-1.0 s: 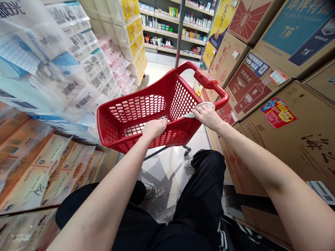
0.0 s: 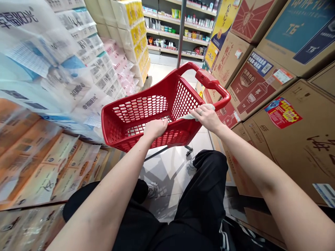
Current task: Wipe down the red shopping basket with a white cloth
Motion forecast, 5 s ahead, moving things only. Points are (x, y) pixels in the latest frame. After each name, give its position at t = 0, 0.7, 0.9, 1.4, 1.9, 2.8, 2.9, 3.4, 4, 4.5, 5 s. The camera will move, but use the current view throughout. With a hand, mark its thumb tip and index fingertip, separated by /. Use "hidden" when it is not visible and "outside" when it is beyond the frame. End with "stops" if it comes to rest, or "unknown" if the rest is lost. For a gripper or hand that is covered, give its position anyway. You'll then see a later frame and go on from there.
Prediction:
white cloth: (194, 115) (194, 114) (187, 118) (193, 118) (179, 122) (189, 117) (188, 117) (176, 123) stops
left hand: (167, 121)/(162, 127) (167, 120)/(162, 129) (167, 120)/(163, 128) (168, 120)/(164, 128) (168, 118)/(164, 129) (160, 122)/(154, 130) (158, 122)/(152, 129) (156, 120)/(152, 130) (158, 120)/(153, 130) (152, 124)/(147, 133) (153, 124)/(148, 132)
right hand: (196, 116)/(189, 112) (194, 117)/(190, 114) (188, 119)/(188, 118) (193, 118)/(196, 115) (183, 120)/(184, 121) (187, 118)/(194, 114) (186, 118)/(192, 114) (175, 124)/(180, 119) (170, 125)/(176, 120) stops

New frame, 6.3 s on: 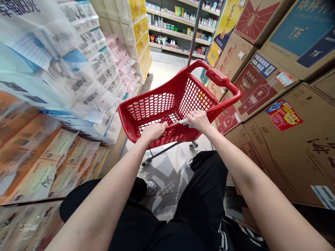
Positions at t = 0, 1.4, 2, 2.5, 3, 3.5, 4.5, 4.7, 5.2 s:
white cloth: (185, 122) (178, 125) (185, 122) (189, 121) (195, 119) (186, 121) stops
right hand: (185, 122)/(190, 118) (181, 126)/(177, 120) (190, 123)/(184, 118) (197, 122)/(191, 114) (200, 118)/(198, 114) (187, 124)/(189, 118) (190, 123)/(186, 117) (193, 122)/(188, 118) (189, 121)/(188, 118)

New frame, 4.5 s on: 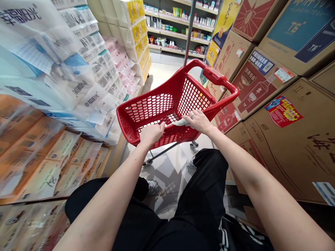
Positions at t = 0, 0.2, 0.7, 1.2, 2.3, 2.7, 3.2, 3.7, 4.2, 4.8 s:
red plastic shopping basket cart: (170, 111) (170, 111) (168, 110) (169, 110) (170, 112) (170, 111) (171, 110) (173, 111) (180, 109) (174, 109)
white cloth: (182, 122) (184, 121) (182, 122) (177, 124) (161, 129) (179, 123) (169, 127) (188, 121) (190, 120) (185, 119)
left hand: (165, 123)/(159, 132) (165, 124)/(160, 133) (164, 123)/(159, 132) (162, 122)/(159, 132) (139, 117)/(149, 127) (145, 120)/(149, 130) (148, 120)/(149, 130) (151, 120)/(154, 131) (164, 121)/(163, 132) (163, 122)/(160, 132)
right hand: (188, 122)/(184, 116) (190, 121)/(185, 117) (187, 120)/(186, 117) (181, 124)/(181, 120) (164, 128)/(167, 128) (181, 122)/(185, 121) (170, 128)/(173, 125) (194, 122)/(188, 117) (187, 127)/(186, 126) (190, 122)/(188, 120)

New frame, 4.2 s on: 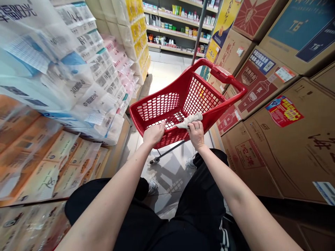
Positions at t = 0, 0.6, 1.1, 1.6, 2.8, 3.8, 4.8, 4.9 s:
red plastic shopping basket cart: (180, 109) (174, 109) (168, 108) (171, 109) (174, 112) stops
white cloth: (191, 120) (185, 119) (182, 118) (190, 122) (183, 129) (173, 131) (166, 132) (167, 131)
left hand: (164, 122)/(163, 132) (163, 122)/(160, 132) (161, 125)/(158, 135) (162, 126)/(158, 137) (154, 122)/(159, 135) (155, 122)/(157, 132) stops
right hand: (188, 127)/(187, 126) (191, 122)/(188, 120) (184, 122)/(183, 121) (194, 114)/(194, 116) (184, 122)/(182, 122) (173, 126)/(178, 125) (169, 131)/(173, 126) (172, 130)/(175, 126)

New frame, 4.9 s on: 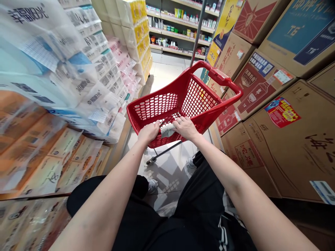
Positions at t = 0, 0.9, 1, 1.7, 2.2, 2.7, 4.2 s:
white cloth: (168, 130) (175, 128) (183, 125) (169, 131) (178, 128) (175, 132) (175, 132)
right hand: (173, 128)/(177, 124) (179, 126)/(182, 122) (184, 124)/(187, 119) (175, 129)/(174, 125) (181, 129)/(177, 123) (182, 128)/(175, 123) (180, 127)/(178, 125)

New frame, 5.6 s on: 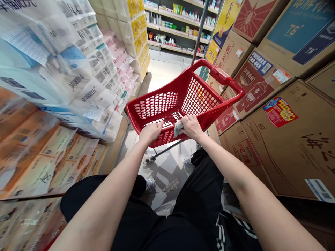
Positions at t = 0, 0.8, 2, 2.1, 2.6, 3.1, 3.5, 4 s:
white cloth: (178, 128) (177, 128) (172, 130) (170, 130) (170, 129) (171, 129) (171, 131) (169, 131)
right hand: (181, 127)/(182, 122) (181, 126)/(180, 123) (173, 131)/(172, 121) (171, 132)/(170, 122) (171, 126)/(170, 123) (173, 127)/(171, 124) (171, 130)/(171, 124) (169, 132)/(171, 125)

